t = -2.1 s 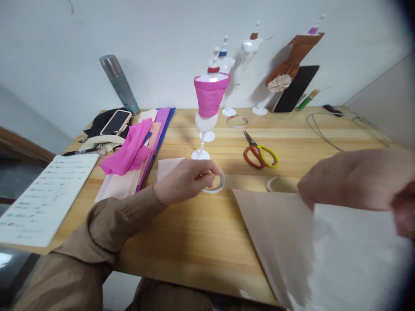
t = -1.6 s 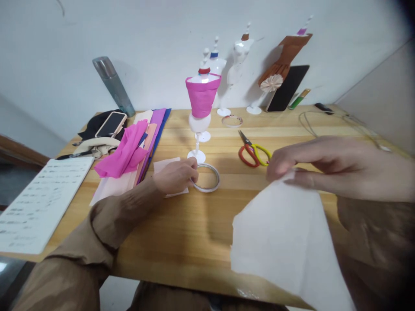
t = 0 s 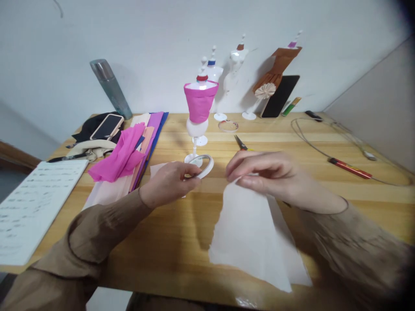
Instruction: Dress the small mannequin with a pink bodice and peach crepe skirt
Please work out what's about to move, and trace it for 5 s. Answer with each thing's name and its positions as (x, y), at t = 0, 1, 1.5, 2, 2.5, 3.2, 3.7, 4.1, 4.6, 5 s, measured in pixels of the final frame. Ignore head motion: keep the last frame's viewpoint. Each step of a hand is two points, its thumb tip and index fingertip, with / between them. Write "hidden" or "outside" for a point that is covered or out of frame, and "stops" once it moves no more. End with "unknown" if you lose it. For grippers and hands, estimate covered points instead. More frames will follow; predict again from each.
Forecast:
long pale peach crepe paper sheet: (253, 233) (250, 241) (246, 240) (246, 241) (247, 239) (245, 242) (250, 252) (259, 243) (252, 234) (249, 235)
thin white tape roll: (200, 168) (209, 167) (211, 170) (211, 171) (209, 171) (207, 168) (206, 162) (206, 164) stops
left hand: (199, 179)/(200, 184) (209, 183)/(214, 185) (211, 186)/(214, 188) (212, 188)/(215, 192) (210, 190)/(215, 196) (213, 184)/(216, 185) (211, 179)/(217, 174) (210, 179)/(216, 174) (209, 182)/(217, 179) (208, 181)/(217, 179)
right hand: (233, 180)/(232, 186) (218, 191)/(227, 196) (218, 189)/(231, 193) (219, 189)/(230, 194) (219, 187)/(230, 194) (217, 187)/(230, 197) (219, 193)/(228, 198) (229, 190)/(237, 198) (227, 187)/(225, 193) (226, 195)/(212, 192)

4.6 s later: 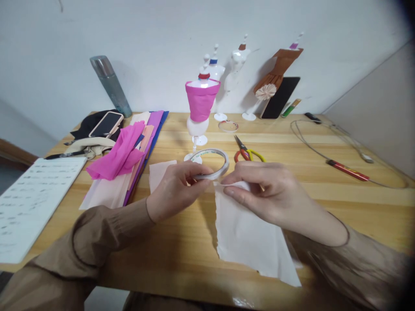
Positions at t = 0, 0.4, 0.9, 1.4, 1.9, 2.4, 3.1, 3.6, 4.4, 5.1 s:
long pale peach crepe paper sheet: (252, 233) (249, 235) (245, 232) (245, 227) (244, 227) (244, 228) (243, 229) (239, 233) (237, 231) (238, 226)
left hand: (209, 181)/(217, 178) (208, 181)/(217, 178) (211, 181)/(217, 176) (210, 183)/(217, 181) (210, 183)/(218, 183) (213, 189)/(219, 185) (214, 185)/(213, 190) (206, 182)/(206, 190) (213, 182)/(210, 187) (205, 178)/(204, 184)
right hand: (227, 187)/(224, 192) (225, 194)/(212, 191) (227, 200)/(214, 200) (230, 186)/(231, 192) (229, 185)/(232, 192) (228, 185)/(229, 193) (223, 186)/(225, 195) (224, 189)/(227, 195) (223, 183)/(228, 194) (226, 185)/(228, 192)

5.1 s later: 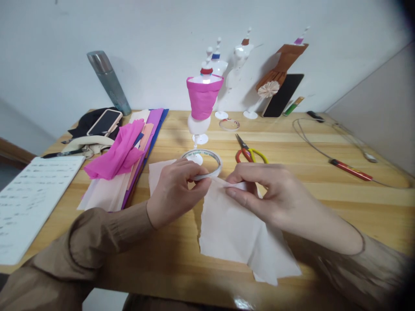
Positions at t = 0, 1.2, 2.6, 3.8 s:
left hand: (206, 178)/(205, 184) (209, 181)/(208, 189) (214, 183)/(212, 189) (214, 183)/(212, 188)

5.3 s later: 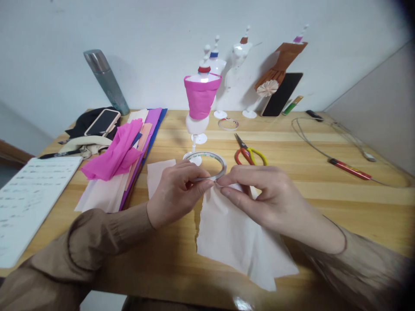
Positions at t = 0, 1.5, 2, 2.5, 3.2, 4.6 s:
right hand: (224, 185)/(218, 192) (224, 183)/(229, 191) stops

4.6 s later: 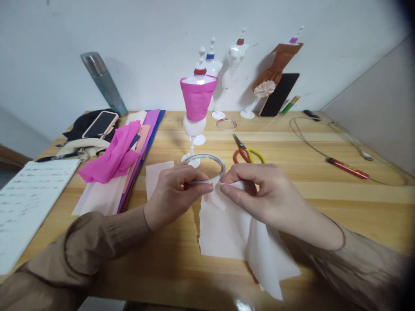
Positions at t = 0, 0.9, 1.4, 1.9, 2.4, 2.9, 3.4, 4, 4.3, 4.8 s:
left hand: (212, 184)/(207, 187) (213, 184)/(208, 189) (213, 184)/(207, 188) (213, 185)/(206, 188) (213, 184)/(206, 188) (213, 184)/(206, 188) (215, 187)/(209, 190) (218, 197)/(214, 194) (209, 186)/(207, 189) (208, 181)/(204, 188)
right hand: (223, 185)/(226, 195) (220, 184)/(225, 195) (219, 186)/(223, 196) (220, 186)/(222, 196) (222, 186)/(225, 196) (221, 186)/(227, 193) (220, 186)/(231, 193) (218, 188)/(239, 189) (216, 186)/(235, 186) (214, 188)/(220, 188)

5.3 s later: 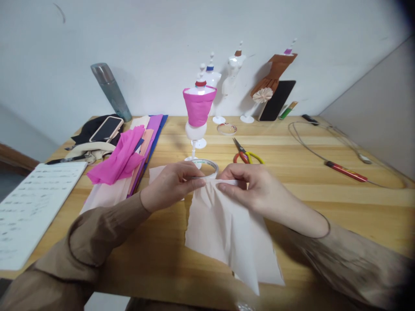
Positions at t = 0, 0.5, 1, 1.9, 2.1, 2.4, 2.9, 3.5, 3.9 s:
long pale peach crepe paper sheet: (232, 228) (236, 229) (235, 230) (232, 237) (232, 238) (231, 240) (235, 234) stops
left hand: (207, 181)/(204, 188) (209, 184)/(208, 189) (209, 184)/(206, 193) (211, 183)/(203, 193) (211, 184)/(203, 192) (211, 185)/(203, 192) (217, 188)/(207, 188) (218, 190)/(208, 189) (218, 193)/(208, 190)

